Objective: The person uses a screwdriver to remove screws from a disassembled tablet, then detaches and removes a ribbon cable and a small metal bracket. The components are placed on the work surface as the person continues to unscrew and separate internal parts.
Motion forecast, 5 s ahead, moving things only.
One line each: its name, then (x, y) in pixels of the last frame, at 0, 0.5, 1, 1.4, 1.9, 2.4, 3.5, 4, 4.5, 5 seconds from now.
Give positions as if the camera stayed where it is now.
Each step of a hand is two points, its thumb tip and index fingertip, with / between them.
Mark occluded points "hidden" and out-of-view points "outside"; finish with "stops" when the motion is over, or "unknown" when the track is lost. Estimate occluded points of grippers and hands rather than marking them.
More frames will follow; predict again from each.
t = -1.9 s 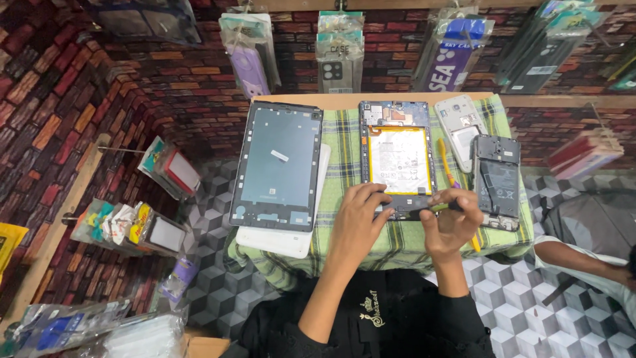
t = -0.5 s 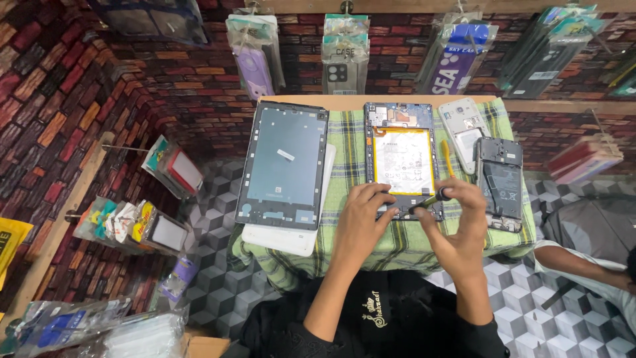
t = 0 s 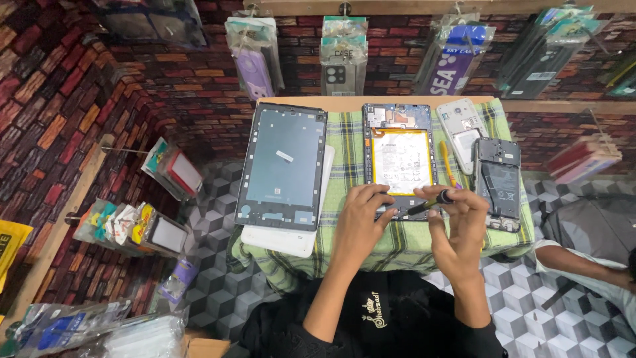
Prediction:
green and black screwdriver: (427, 204) (429, 202) (437, 204) (449, 203) (457, 204) (472, 203) (465, 200) (463, 198) stops
left hand: (396, 213)/(390, 202) (397, 213)/(390, 202) (396, 212)/(391, 202) (401, 217)/(398, 211) (397, 208)/(395, 204) (297, 185)/(294, 178) (399, 202)/(397, 191) stops
right hand: (429, 212)/(448, 193) (422, 212)/(449, 191) (424, 213)/(459, 196) (433, 210)/(479, 192) (444, 212)/(489, 195) (459, 210)/(504, 195) (453, 202)/(495, 190) (452, 204)/(489, 191) (454, 200)/(483, 185) (459, 198)/(489, 186)

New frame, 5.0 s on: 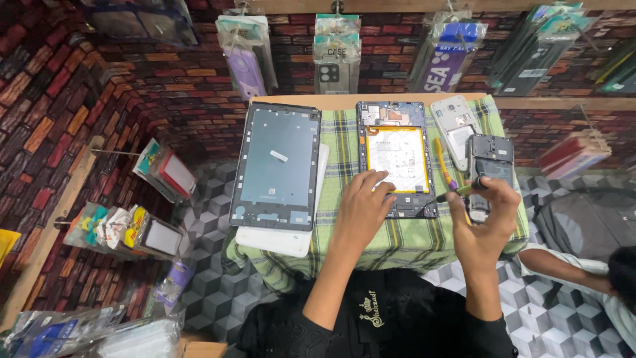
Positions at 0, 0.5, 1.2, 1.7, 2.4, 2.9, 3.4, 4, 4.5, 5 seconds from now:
green and black screwdriver: (459, 191) (460, 192) (455, 188) (462, 192) (456, 191) (467, 195) (448, 197) (463, 187) (463, 189) (451, 186)
left hand: (393, 199)/(391, 188) (392, 199)/(390, 189) (391, 198)/(388, 188) (391, 198)/(388, 188) (390, 198)/(387, 188) (399, 203)/(391, 189) (400, 214)/(402, 206) (338, 186)/(337, 186) (307, 177)/(305, 166) (359, 188)/(355, 177)
right hand: (456, 195)/(486, 182) (456, 199)/(488, 182) (446, 196)/(482, 178) (456, 198)/(491, 177) (441, 201)/(480, 182) (450, 201)/(499, 186) (429, 206)/(477, 187) (446, 187)/(506, 181) (444, 189)/(506, 182) (429, 189)/(488, 175)

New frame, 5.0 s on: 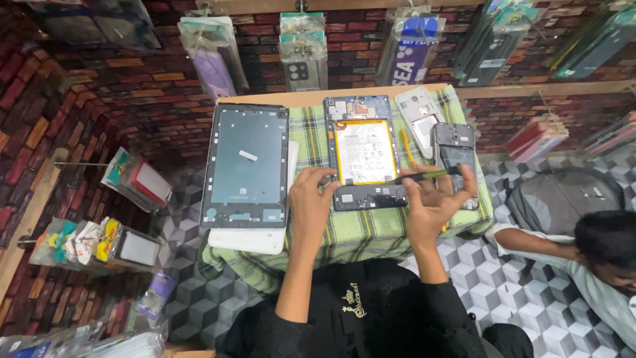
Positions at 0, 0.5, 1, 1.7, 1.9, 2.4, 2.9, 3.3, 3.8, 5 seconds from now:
green and black screwdriver: (425, 175) (372, 171) (368, 174) (348, 164) (348, 163) (349, 164) (355, 164) (354, 165) (356, 167) (350, 164)
right hand: (406, 180)/(459, 161) (360, 179)/(395, 155) (358, 181)/(389, 160) (346, 174)/(357, 144) (346, 173)/(358, 143) (346, 176)/(360, 148) (356, 171)/(368, 142) (352, 174)/(367, 144) (353, 177)/(369, 148) (353, 173)/(363, 141)

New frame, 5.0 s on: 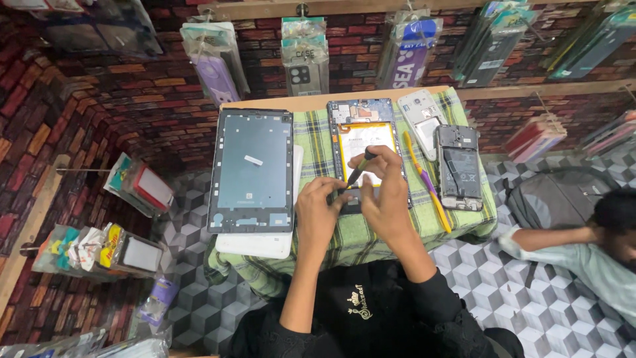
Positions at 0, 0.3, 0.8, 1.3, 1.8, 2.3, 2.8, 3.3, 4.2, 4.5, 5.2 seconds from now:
green and black screwdriver: (359, 168) (358, 166) (374, 163) (391, 168) (442, 181) (441, 182) (434, 183) (437, 183) (435, 187) stops
black plastic cover bracket: (355, 201) (355, 201) (355, 201) (355, 201) (355, 201) (355, 201) (394, 196) (390, 195) (265, 144) (266, 134) (255, 133)
left hand: (349, 196)/(343, 184) (351, 198)/(344, 184) (354, 196)/(343, 175) (348, 189)/(346, 184) (300, 186)/(300, 180) (323, 194)/(319, 181) (359, 205)/(367, 182) (354, 198)/(364, 178) (240, 144)/(244, 134) (239, 151)/(247, 126) (370, 202)/(373, 201)
right hand: (361, 177)/(371, 145) (358, 176)/(373, 144) (367, 173)/(396, 142) (381, 177)/(422, 151) (425, 182)/(480, 182) (423, 182)/(478, 184) (419, 183)/(474, 182) (424, 183)/(478, 187) (418, 177)/(432, 176) stops

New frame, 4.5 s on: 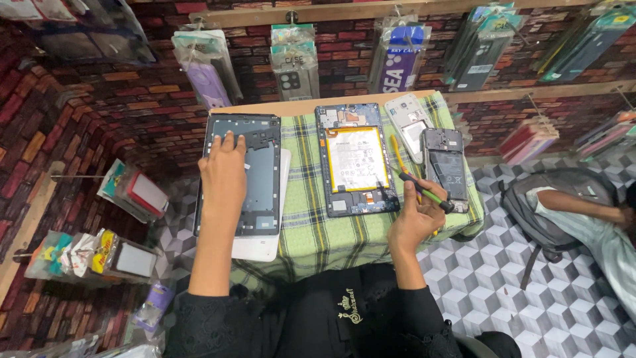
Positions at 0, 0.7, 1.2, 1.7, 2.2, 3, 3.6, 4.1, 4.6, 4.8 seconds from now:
green and black screwdriver: (424, 191) (424, 193) (424, 192) (425, 193) (424, 194) (422, 191) (423, 189) (415, 100) (381, 96) (380, 97)
small blue circuit board: (370, 208) (370, 208) (370, 208) (387, 202) (324, 174) (256, 144) (238, 146) stops
left hand: (231, 157)/(239, 131) (362, 207)/(365, 205) (363, 206)/(371, 197) (383, 218)/(373, 206) (375, 208)/(376, 203) (239, 150)/(245, 148) (338, 130)/(340, 113) (334, 122)/(334, 109) stops
right hand: (407, 183)/(421, 182) (407, 184)/(422, 184) (407, 184)/(420, 183) (407, 184)/(420, 184) (407, 185)/(420, 185) (407, 179)/(422, 178) (407, 178)/(431, 173) (398, 110)/(448, 89) (369, 103)/(396, 69) (368, 103)/(395, 69)

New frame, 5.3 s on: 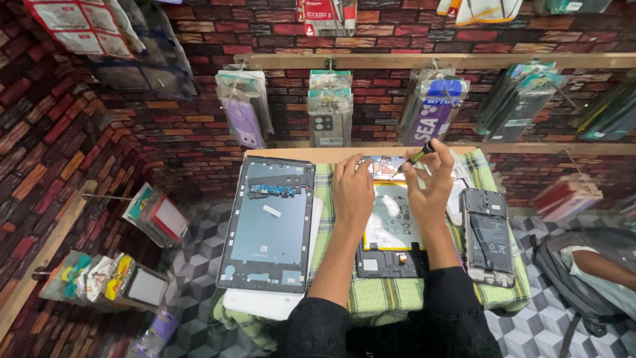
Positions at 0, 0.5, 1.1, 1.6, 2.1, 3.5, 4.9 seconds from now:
green and black screwdriver: (415, 157) (415, 162) (416, 165) (420, 163) (421, 164) (443, 161) (437, 158)
left hand: (368, 172)/(369, 161) (367, 172)/(368, 162) (368, 171)/(368, 162) (366, 170)/(367, 161) (367, 169)/(368, 161) (395, 176)/(395, 169) (374, 171)/(393, 174)
right hand: (403, 160)/(433, 132) (407, 162)/(432, 141) (412, 162)/(438, 149) (411, 161)/(440, 144) (411, 164)/(441, 146) (428, 161)/(481, 144) (429, 160)/(458, 140)

